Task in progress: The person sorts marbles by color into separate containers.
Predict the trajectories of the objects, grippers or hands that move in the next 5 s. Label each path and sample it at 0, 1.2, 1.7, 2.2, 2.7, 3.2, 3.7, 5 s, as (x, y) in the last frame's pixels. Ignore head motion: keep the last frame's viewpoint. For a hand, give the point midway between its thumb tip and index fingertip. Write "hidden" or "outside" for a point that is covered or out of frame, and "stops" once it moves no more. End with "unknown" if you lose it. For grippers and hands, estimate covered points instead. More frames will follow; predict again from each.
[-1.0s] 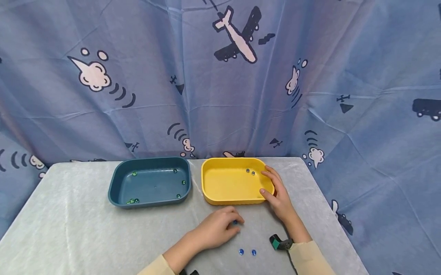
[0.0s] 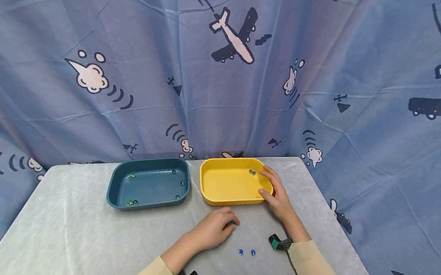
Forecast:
blue glass marble: (233, 222) (234, 214) (226, 200) hidden hidden hidden hidden hidden
left hand: (245, 225) (245, 214) (236, 201) (230, 196) (229, 196) (230, 196) (237, 202) (256, 246)

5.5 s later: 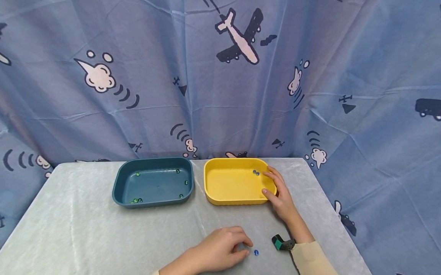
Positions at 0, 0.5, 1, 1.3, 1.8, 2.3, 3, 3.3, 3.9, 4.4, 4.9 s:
blue glass marble: (243, 251) (243, 251) (244, 251) (244, 251) (244, 251) (247, 246) (240, 224) (235, 212) (225, 196) (224, 196) hidden
left hand: (259, 250) (255, 250) (254, 253) (254, 254) (255, 253) (256, 248) (249, 225) (245, 213) (233, 197) stops

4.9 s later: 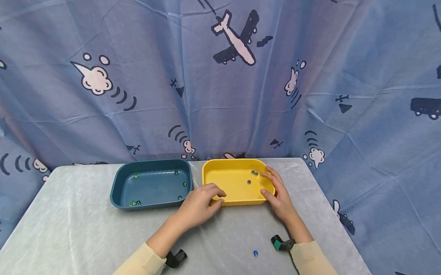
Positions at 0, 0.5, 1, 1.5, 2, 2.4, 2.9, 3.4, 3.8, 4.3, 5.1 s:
blue glass marble: (255, 253) (255, 253) (255, 253) (255, 253) (255, 253) (256, 252) (256, 253) (256, 252) (257, 252) (255, 246) (237, 204)
left hand: (232, 198) (238, 204) (251, 222) (265, 246) (268, 253) (266, 253) (265, 254) (265, 255) (266, 255) (266, 248) (247, 205)

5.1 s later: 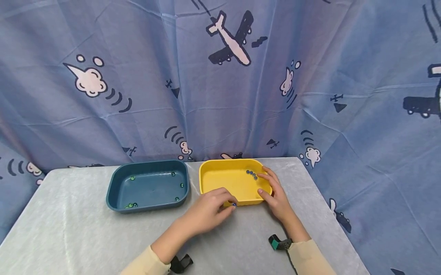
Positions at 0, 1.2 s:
left hand: (244, 206) (235, 197)

